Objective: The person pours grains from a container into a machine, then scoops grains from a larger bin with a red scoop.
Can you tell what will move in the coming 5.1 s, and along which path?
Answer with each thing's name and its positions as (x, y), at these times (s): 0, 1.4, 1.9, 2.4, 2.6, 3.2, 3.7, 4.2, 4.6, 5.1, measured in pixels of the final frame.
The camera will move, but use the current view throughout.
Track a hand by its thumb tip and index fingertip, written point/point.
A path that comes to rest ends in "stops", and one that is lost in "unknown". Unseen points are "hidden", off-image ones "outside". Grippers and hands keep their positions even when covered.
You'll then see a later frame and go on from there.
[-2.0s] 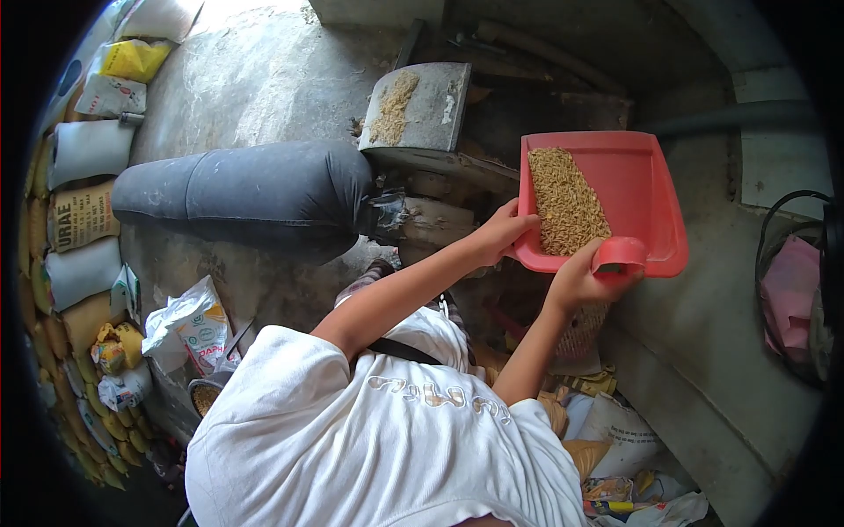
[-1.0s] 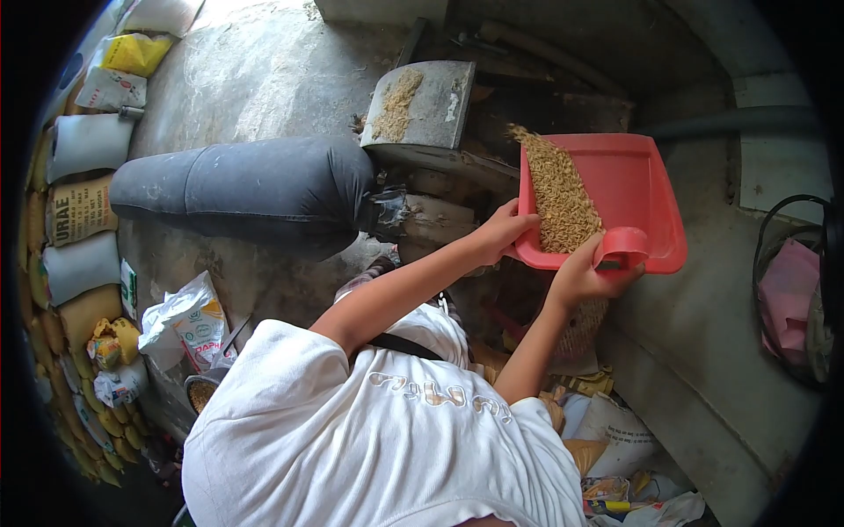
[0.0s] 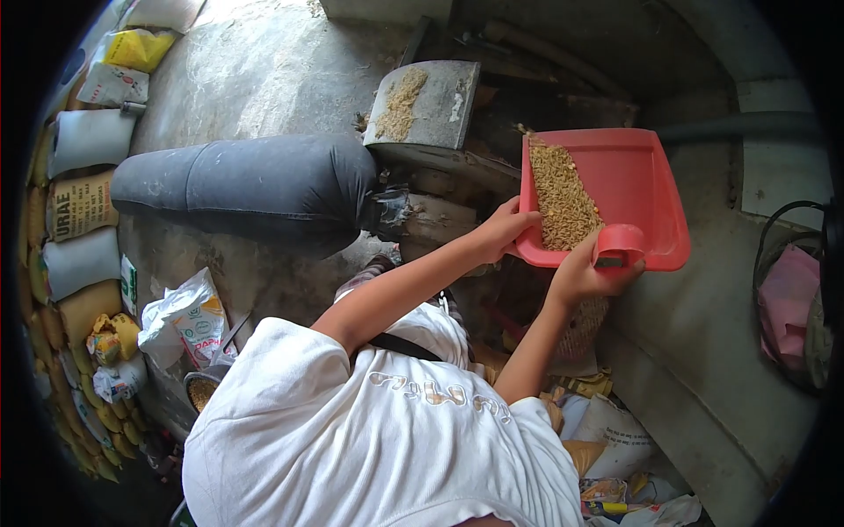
left hand: (541, 220)/(542, 205) (541, 218)/(544, 203) (541, 217)/(544, 203) (543, 219)/(544, 208) (545, 222)/(546, 213) (546, 230)/(546, 218) (548, 228)/(549, 217) (547, 226)/(547, 218) (545, 233)/(547, 233) (547, 236)/(547, 238)

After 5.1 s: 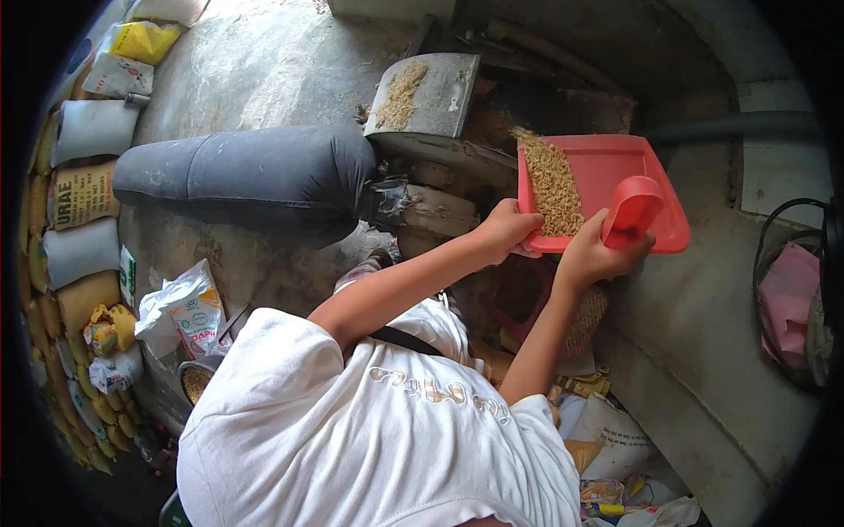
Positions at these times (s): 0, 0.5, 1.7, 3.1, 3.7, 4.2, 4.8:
left hand: (543, 219)/(544, 222) (545, 220)/(547, 222) (538, 220)/(533, 198) (540, 232)/(543, 226) stops
right hand: (614, 210)/(629, 222) (614, 208)/(632, 218) (612, 241)/(624, 245) (601, 227)/(620, 239) (602, 222)/(622, 229) (603, 225)/(623, 232) (604, 218)/(625, 225)

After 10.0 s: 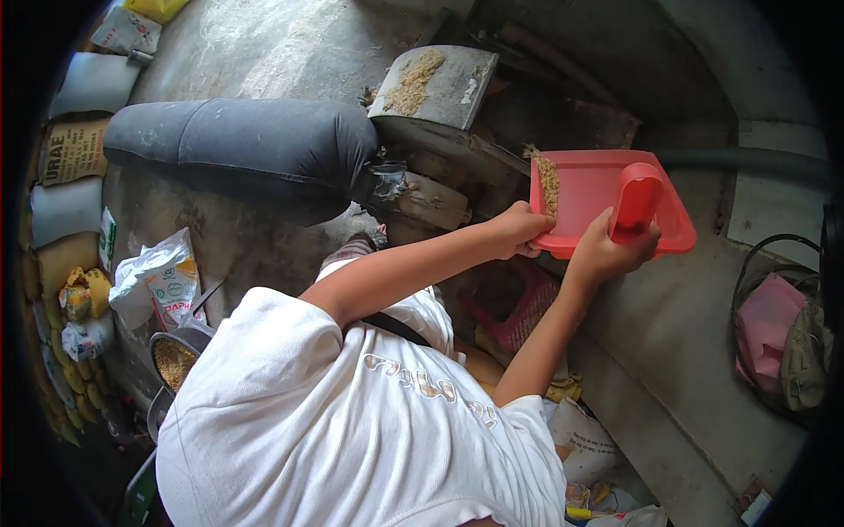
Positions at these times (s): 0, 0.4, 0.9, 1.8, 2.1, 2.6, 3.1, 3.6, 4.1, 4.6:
red plastic dustpan scoop: (609, 200) (609, 199) (609, 201) (611, 200) (611, 202) (612, 203) (617, 204) (614, 192) (630, 199) (530, 231)

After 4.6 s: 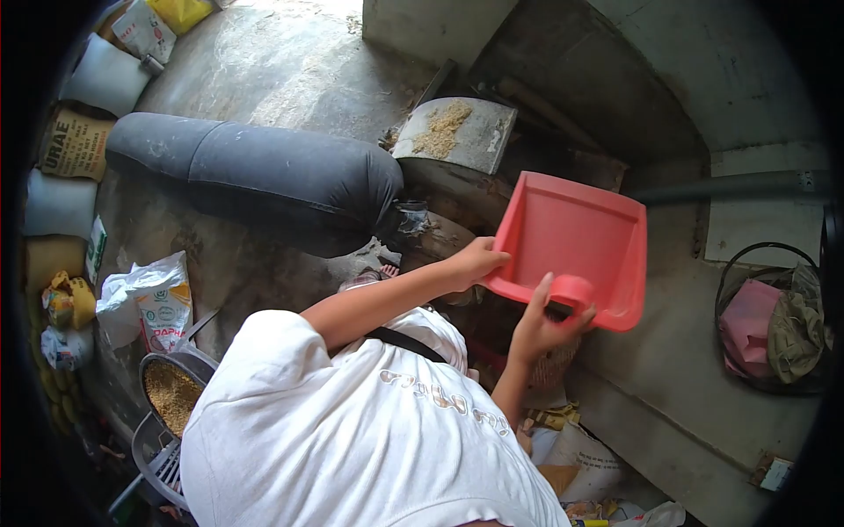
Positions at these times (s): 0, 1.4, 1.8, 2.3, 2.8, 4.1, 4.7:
red plastic dustpan scoop: (571, 249) (277, 324) (194, 391) (167, 430) (165, 444) (163, 472) (173, 464)
left hand: (511, 258)/(516, 257) (227, 376)/(230, 361) (224, 455)/(210, 436) (196, 466)/(209, 468) (191, 466)/(199, 480) (168, 469)/(162, 473) (184, 480)/(177, 483)
right hand: (551, 281)/(580, 289) (351, 309)/(342, 290) (229, 370)/(222, 357) (182, 412)/(177, 404) (169, 405)/(172, 399) (162, 395)/(158, 379) (166, 396)/(161, 381)

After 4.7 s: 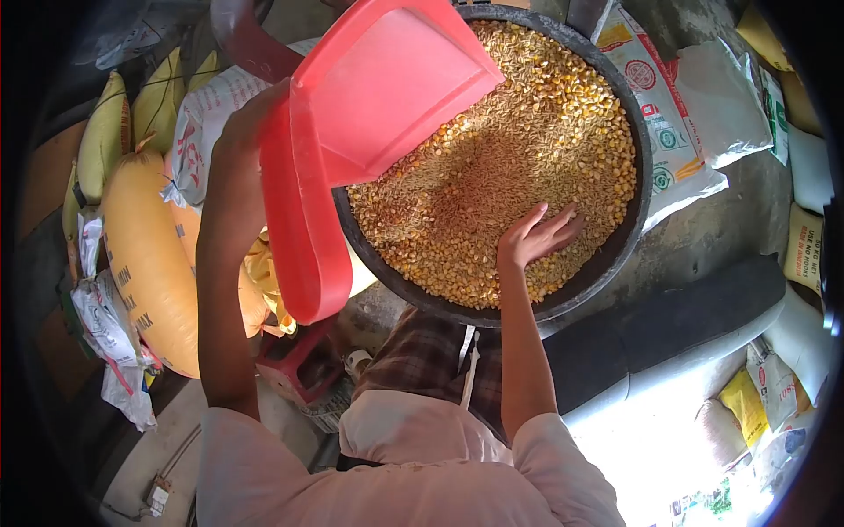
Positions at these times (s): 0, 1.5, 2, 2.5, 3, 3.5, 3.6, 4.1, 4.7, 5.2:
red plastic dustpan scoop: (376, 95) (386, 104) (383, 112) (380, 117) (375, 109) (382, 117) (387, 124) (375, 149) (391, 238) (423, 256)
left hand: (293, 132)/(289, 75) (310, 114)/(313, 87) (311, 130)/(311, 112) (309, 141)/(304, 108) (315, 137)/(307, 108) (319, 139)/(321, 129) (328, 149)/(330, 141) (319, 192)/(317, 187) (357, 312)/(348, 279) (389, 344)/(382, 316)
right hand: (543, 204)/(575, 205) (531, 194)/(567, 192) (513, 181)/(553, 177) (486, 166)/(530, 158) (432, 135)/(465, 114) (395, 130)/(422, 100) (409, 138)/(438, 106) (568, 198)/(593, 177) (577, 244)/(573, 214) (562, 263)/(523, 234)

